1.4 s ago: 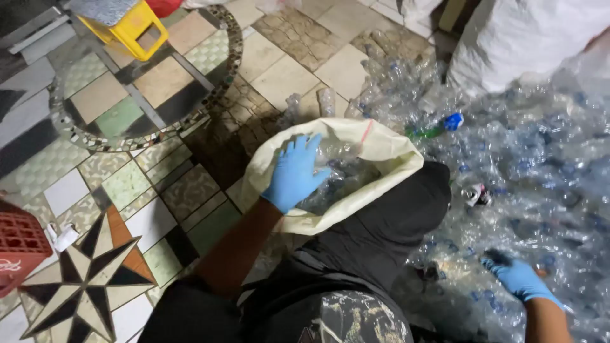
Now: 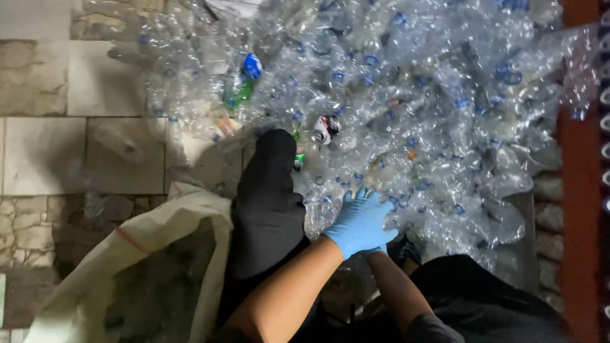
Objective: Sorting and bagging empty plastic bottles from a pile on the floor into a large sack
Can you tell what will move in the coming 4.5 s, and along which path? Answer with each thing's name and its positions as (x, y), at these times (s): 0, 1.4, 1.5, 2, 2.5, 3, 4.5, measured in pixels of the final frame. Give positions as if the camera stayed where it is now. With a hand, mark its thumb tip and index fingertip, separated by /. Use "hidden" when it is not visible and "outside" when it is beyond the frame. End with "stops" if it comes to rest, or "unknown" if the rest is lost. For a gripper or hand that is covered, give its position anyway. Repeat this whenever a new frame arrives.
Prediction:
clear plastic bottle with blue neck ring: hidden (426, 229) (435, 241) (436, 257) (401, 232) (351, 250) (379, 235)
left hand: (394, 229)/(388, 208) (421, 255)/(413, 240) (420, 272)/(419, 260) (415, 279)/(417, 267) (412, 239)/(398, 230) (375, 234)/(376, 245) (400, 253)/(401, 230)
right hand: (362, 237)/(357, 228) (438, 237)/(447, 218) (449, 247)/(458, 226) (460, 273)/(465, 240) (417, 238)/(428, 201) (394, 229)/(384, 221) (370, 251)/(364, 220)

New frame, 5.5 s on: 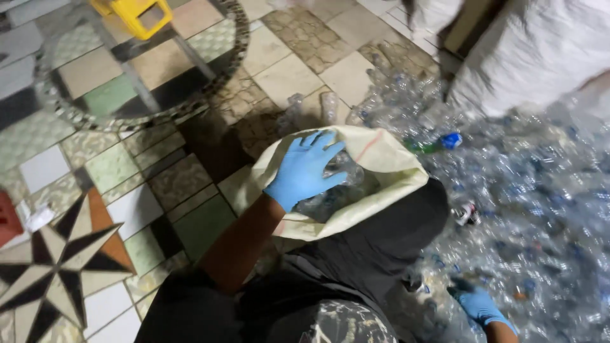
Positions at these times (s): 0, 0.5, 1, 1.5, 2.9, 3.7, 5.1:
clear plastic bottle with blue neck ring: hidden hidden hidden hidden (477, 274) (497, 264) (481, 260)
left hand: (343, 174)/(342, 143) (286, 165)/(273, 145) (313, 162)/(306, 121) (403, 236)/(423, 202) (489, 296)/(518, 260) (528, 256)/(520, 256) (529, 272)/(521, 267)

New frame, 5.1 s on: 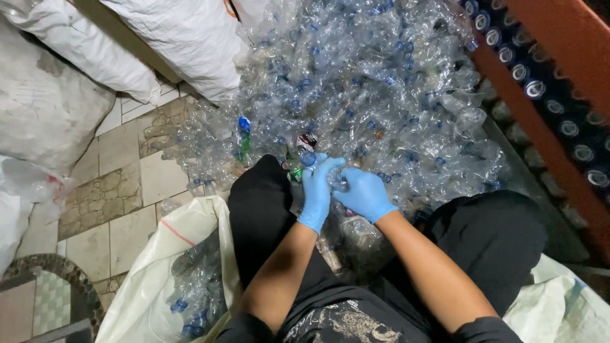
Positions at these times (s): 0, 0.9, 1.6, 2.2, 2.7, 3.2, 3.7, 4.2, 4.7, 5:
clear plastic bottle with blue neck ring: (329, 175) (350, 219) (341, 219) (181, 265) (189, 304) hidden hidden hidden hidden hidden
clear plastic bottle with blue neck ring: hidden hidden hidden hidden hidden hidden hidden hidden (325, 115) (318, 131)
left hand: (336, 157)/(333, 158) (366, 214)/(373, 226) (349, 204)/(353, 214) (190, 255)/(179, 256) (172, 323)/(125, 306) (258, 222)/(247, 196) (334, 142)/(327, 133) (336, 131)/(328, 126) (320, 101)/(316, 93) (301, 112)/(303, 120)
right hand: (335, 192)/(343, 181) (351, 265)/(353, 257) (346, 264)/(346, 256) (348, 196)/(335, 182) (352, 171)/(347, 164) (380, 122)/(376, 116) (381, 172)/(386, 163) (352, 158)/(360, 156) (360, 129)/(356, 139) (336, 149)/(343, 118)

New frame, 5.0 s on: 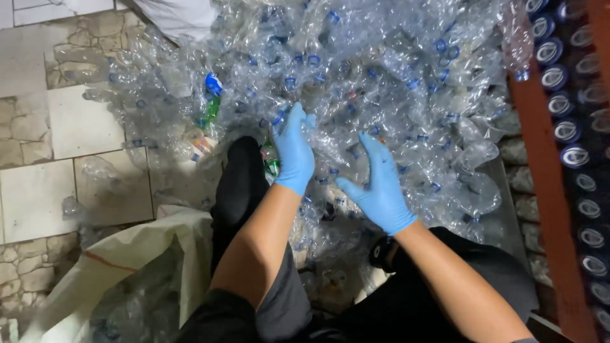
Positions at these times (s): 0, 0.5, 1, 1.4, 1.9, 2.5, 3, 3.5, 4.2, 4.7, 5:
clear plastic bottle with blue neck ring: (317, 140) (323, 147) (327, 174) (323, 186) (317, 153) (320, 179) (314, 150) (296, 153) (312, 181) (298, 158) (301, 151)
left hand: (299, 109)/(300, 119) (309, 117)/(323, 124) (339, 144)/(340, 146) (328, 137)/(328, 138) (332, 128)/(320, 123) (317, 157)/(320, 151) (324, 132)/(317, 131) (298, 136)/(293, 131) (319, 164)/(316, 157) (302, 128)/(300, 121) (316, 132)/(300, 124)
right hand: (339, 176)/(357, 138) (337, 172)/(349, 157) (330, 229)/(321, 222) (335, 205)/(308, 198) (322, 178)/(334, 179) (326, 214)/(307, 194) (306, 176)/(314, 171) (309, 179)/(307, 160) (320, 209)/(315, 206) (306, 192)/(307, 190) (305, 183)/(305, 178)

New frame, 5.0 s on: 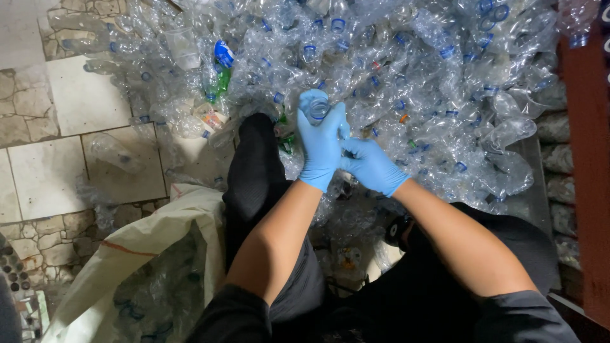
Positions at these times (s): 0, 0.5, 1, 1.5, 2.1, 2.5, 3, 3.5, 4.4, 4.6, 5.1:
clear plastic bottle with blue neck ring: (326, 126) (326, 143) outside hidden hidden hidden hidden hidden hidden hidden hidden
clear plastic bottle with blue neck ring: hidden hidden hidden hidden hidden hidden hidden (389, 152) (391, 160) (386, 159) (381, 174)
left hand: (345, 105)/(327, 95) (346, 137)/(329, 132) outside outside (304, 209)/(303, 198) (363, 128)/(351, 115) (370, 123)/(361, 112) (387, 136)/(396, 126) (401, 179)/(391, 161) (393, 169)/(385, 176) (385, 165)/(387, 171)
right hand: (328, 161)/(328, 155) (327, 149)/(339, 149) (338, 166)/(330, 139) (347, 171)/(338, 148) (366, 180)/(366, 162) (367, 145)/(386, 123) (406, 97)/(418, 93) (391, 168)/(394, 148) (393, 144)/(400, 143) (391, 139)/(394, 135) (379, 156)/(380, 137)

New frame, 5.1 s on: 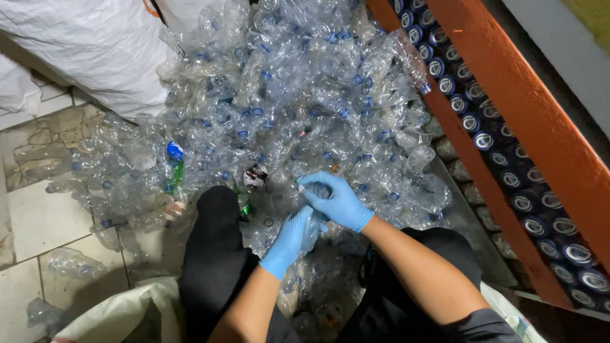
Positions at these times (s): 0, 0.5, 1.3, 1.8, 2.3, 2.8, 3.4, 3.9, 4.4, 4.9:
clear plastic bottle with blue neck ring: (314, 210) (296, 234) (299, 226) (297, 207) (295, 205) (238, 233) hidden hidden hidden hidden
left hand: (318, 203)/(323, 208) (289, 192)/(301, 196) (279, 199)/(294, 194) (304, 211)/(286, 190) (302, 207)/(287, 189) (260, 234)/(241, 224) outside (231, 272)/(215, 254) (295, 180)/(285, 165) (291, 145)/(293, 140)
right hand: (304, 194)/(300, 179) (286, 265)/(275, 200) (291, 249)/(286, 198) (301, 202)/(290, 189) (304, 197)/(293, 191) (305, 249)/(289, 197) (315, 227)/(300, 199) (323, 234)/(318, 214) (322, 243)/(324, 229) (337, 229)/(339, 214)

